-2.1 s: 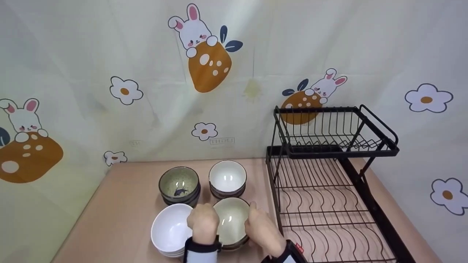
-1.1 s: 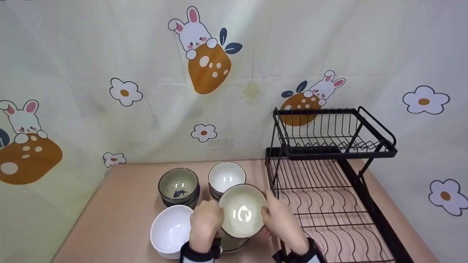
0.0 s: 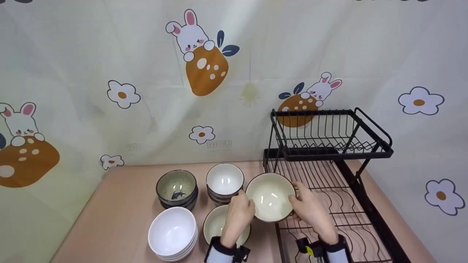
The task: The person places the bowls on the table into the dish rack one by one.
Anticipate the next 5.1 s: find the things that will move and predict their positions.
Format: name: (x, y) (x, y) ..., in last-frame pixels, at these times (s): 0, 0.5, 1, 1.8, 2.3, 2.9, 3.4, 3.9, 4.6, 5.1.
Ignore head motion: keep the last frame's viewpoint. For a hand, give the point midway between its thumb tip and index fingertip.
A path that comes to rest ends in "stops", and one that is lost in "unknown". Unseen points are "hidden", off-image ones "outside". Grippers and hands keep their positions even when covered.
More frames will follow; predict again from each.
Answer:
pale green ceramic bowl with dark rim: (271, 197) (274, 193) (287, 194) (306, 190) (309, 187) (305, 179) (294, 168) (289, 166) (282, 166) (281, 166)
left hand: (246, 202) (253, 202) (270, 206) (276, 213) (275, 221) stops
right hand: (289, 191) (288, 188) (297, 187) (316, 181) (317, 179) (308, 173) (291, 169) (285, 168) (277, 168) (276, 174)

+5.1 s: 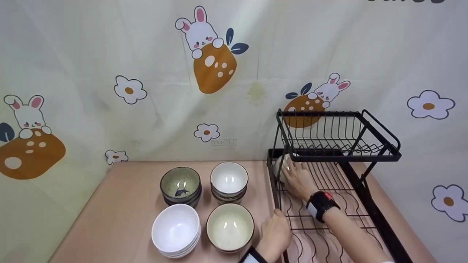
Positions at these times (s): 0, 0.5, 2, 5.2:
pale green ceramic bowl with dark rim: (230, 227) (230, 227) (230, 227) (243, 225)
right hand: (280, 174) (279, 175) (282, 177) (255, 219)

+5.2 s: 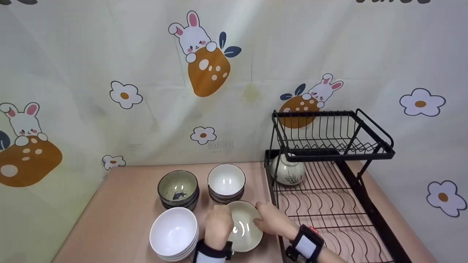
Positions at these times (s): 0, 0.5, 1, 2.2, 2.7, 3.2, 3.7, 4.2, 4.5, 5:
pale green ceramic bowl with dark rim: (241, 226) (252, 214) (267, 210) (290, 208) (302, 203) (312, 200) (320, 192) (326, 178) (325, 169) (322, 171)
right hand: (253, 220) (265, 203) (279, 200) (300, 197) (313, 192) (323, 188) (327, 184) (331, 172) (323, 168) (318, 174)

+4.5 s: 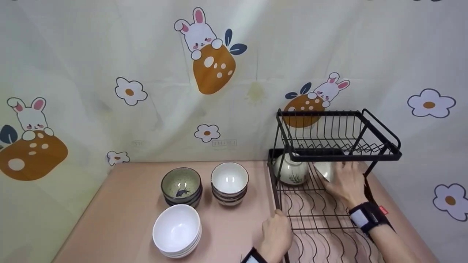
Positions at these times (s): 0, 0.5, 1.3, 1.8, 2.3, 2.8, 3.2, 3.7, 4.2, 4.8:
right hand: (327, 168) (322, 174) (319, 171) (318, 171) (317, 171) (316, 171) (315, 172) (316, 171) (308, 185) (286, 213)

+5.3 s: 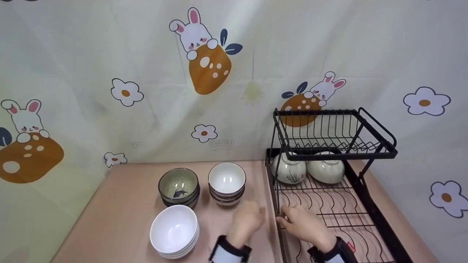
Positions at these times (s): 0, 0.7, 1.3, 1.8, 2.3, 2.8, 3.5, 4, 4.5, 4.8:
white floral bowl with dark rim: (227, 178) (226, 178) (227, 178) (238, 176) (255, 188) (276, 200) (289, 201) (297, 199) (308, 194) (308, 194)
right hand: (276, 223) (276, 230) (275, 229) (274, 225) (275, 202) (288, 194) (302, 192) (312, 189) (323, 186) (324, 187)

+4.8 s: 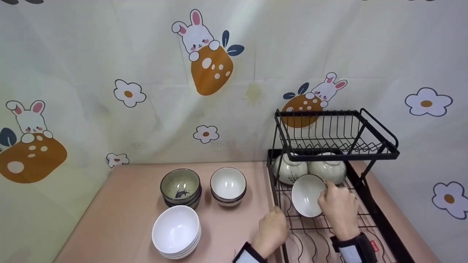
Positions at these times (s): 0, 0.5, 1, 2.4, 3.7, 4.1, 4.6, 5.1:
white floral bowl with dark rim: (310, 195) (307, 192) (299, 190) (294, 193) stops
right hand: (325, 188) (317, 190) (292, 186) (289, 187) (285, 216) (276, 229) (281, 233) (280, 233)

